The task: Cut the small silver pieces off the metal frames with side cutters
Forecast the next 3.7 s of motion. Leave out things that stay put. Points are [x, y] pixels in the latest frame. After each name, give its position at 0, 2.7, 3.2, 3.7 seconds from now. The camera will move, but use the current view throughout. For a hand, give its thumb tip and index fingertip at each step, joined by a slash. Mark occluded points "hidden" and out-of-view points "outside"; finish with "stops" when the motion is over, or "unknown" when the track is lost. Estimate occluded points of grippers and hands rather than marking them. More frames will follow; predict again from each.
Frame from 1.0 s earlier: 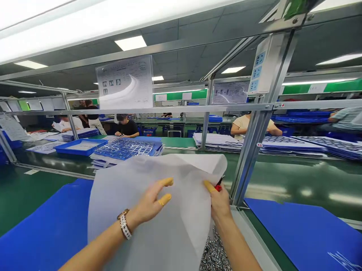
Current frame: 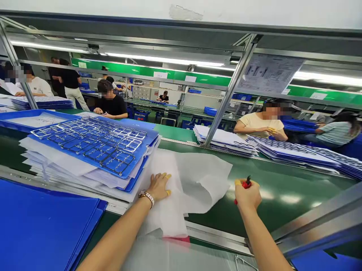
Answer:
red-handled side cutters: [244, 186] hidden [160, 158] [159, 153]
blue tray of metal frames: [93, 141] [107, 144] [101, 147] [101, 151]
silver metal frame: hidden [145, 159] [139, 168] [139, 172]
left hand: [170, 192]/[170, 177] [24, 130]/[30, 133] [18, 138]/[23, 140] [7, 138]/[14, 139]

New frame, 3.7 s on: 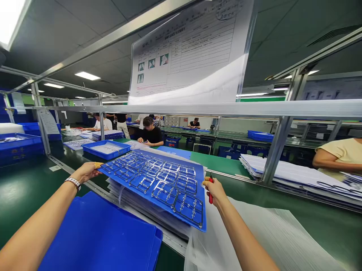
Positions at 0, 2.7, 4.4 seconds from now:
blue tray of metal frames: [158, 179] outside outside
silver metal frame: [188, 207] outside outside

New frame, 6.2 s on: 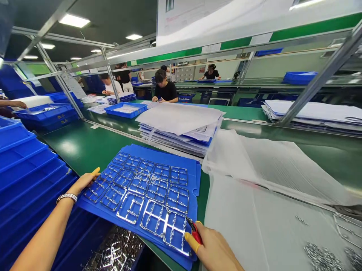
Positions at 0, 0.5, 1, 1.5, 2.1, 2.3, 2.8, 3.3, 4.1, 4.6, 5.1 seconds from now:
red-handled side cutters: [196, 233] [213, 242] [256, 255] outside outside outside outside outside outside outside outside
blue tray of metal frames: [143, 193] [155, 197] [162, 194] stops
silver metal frame: [178, 231] [188, 238] [187, 240] [187, 240] [194, 241] [198, 241] [235, 256] [238, 263] [235, 262] [235, 255] [236, 256]
silver metal frame: [178, 199] [188, 203] stops
right hand: [190, 230]/[193, 237] [204, 239]/[211, 251] [243, 248]/[237, 243] outside/[249, 261] outside outside outside outside/[267, 257] outside/[268, 268] outside outside

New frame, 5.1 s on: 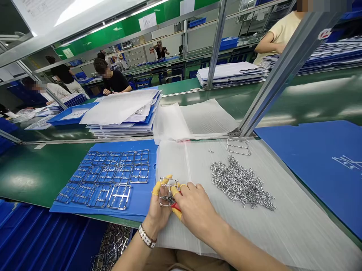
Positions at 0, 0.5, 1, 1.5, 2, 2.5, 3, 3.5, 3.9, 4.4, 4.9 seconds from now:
red-handled side cutters: [174, 204] [187, 203] [182, 203] [186, 194] [184, 194] [189, 195] [190, 180] [161, 207] [178, 193] stops
silver metal frame: [169, 193] [168, 189] [171, 192] [171, 193] [172, 194] [170, 194] [177, 190] [166, 185] [165, 194] stops
left hand: [162, 181]/[171, 175] [159, 179]/[173, 176] [162, 181]/[177, 178] [162, 181]/[177, 180] [163, 182]/[179, 183] [163, 184]/[176, 181] [180, 198]/[173, 177] [153, 178]/[162, 169] [150, 179]/[167, 175] stops
right hand: [176, 203]/[176, 196] [187, 203]/[186, 192] [187, 203]/[186, 194] [187, 195]/[188, 188] [186, 193]/[186, 187] [190, 194]/[190, 188] [180, 182]/[182, 179] [169, 206]/[160, 198] [179, 193]/[178, 185] stops

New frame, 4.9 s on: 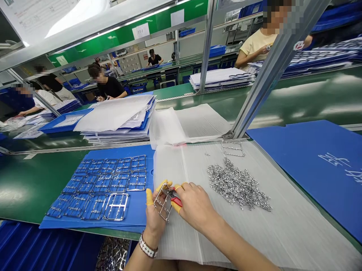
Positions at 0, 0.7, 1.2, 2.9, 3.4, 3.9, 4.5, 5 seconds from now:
red-handled side cutters: [175, 199] [174, 210] [182, 214] [188, 204] [187, 212] [178, 215] [186, 213] [185, 207]
left hand: [149, 187]/[166, 182] [150, 186]/[168, 183] [148, 185]/[165, 180] [141, 190]/[160, 184] outside/[96, 270] [119, 265]/outside [175, 211]/[178, 210] [176, 210]/[179, 209]
right hand: [175, 199]/[177, 193] [173, 210]/[174, 200] [182, 213]/[183, 207] [191, 204]/[189, 197] [190, 212]/[185, 205] [188, 216]/[180, 210] [177, 213]/[179, 204] [185, 210]/[181, 201]

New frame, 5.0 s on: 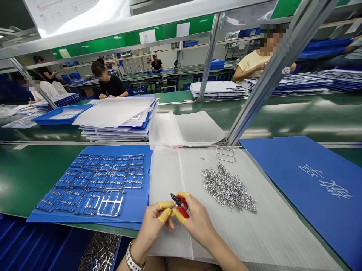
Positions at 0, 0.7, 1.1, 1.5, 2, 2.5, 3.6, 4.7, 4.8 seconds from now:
red-handled side cutters: [180, 205] [185, 210] [188, 214] [188, 214] [187, 215] [192, 212] [192, 202] [175, 201] [179, 194]
silver metal frame: [134, 179] [134, 179] [134, 179] [134, 179] [134, 179] [134, 179] [137, 177] [155, 204] [159, 192]
left hand: [172, 207]/[175, 207] [172, 206]/[172, 204] [172, 209]/[175, 207] [172, 210]/[175, 208] [172, 211]/[175, 209] [170, 207]/[171, 205] [137, 181]/[139, 181] [137, 186]/[145, 183] [134, 187]/[143, 179]
right hand: [180, 208]/[177, 199] [190, 213]/[184, 207] [191, 217]/[185, 213] [191, 217]/[185, 212] [193, 217]/[185, 212] [194, 214]/[189, 207] [191, 203]/[188, 196] [166, 204]/[168, 200] [169, 196]/[171, 191]

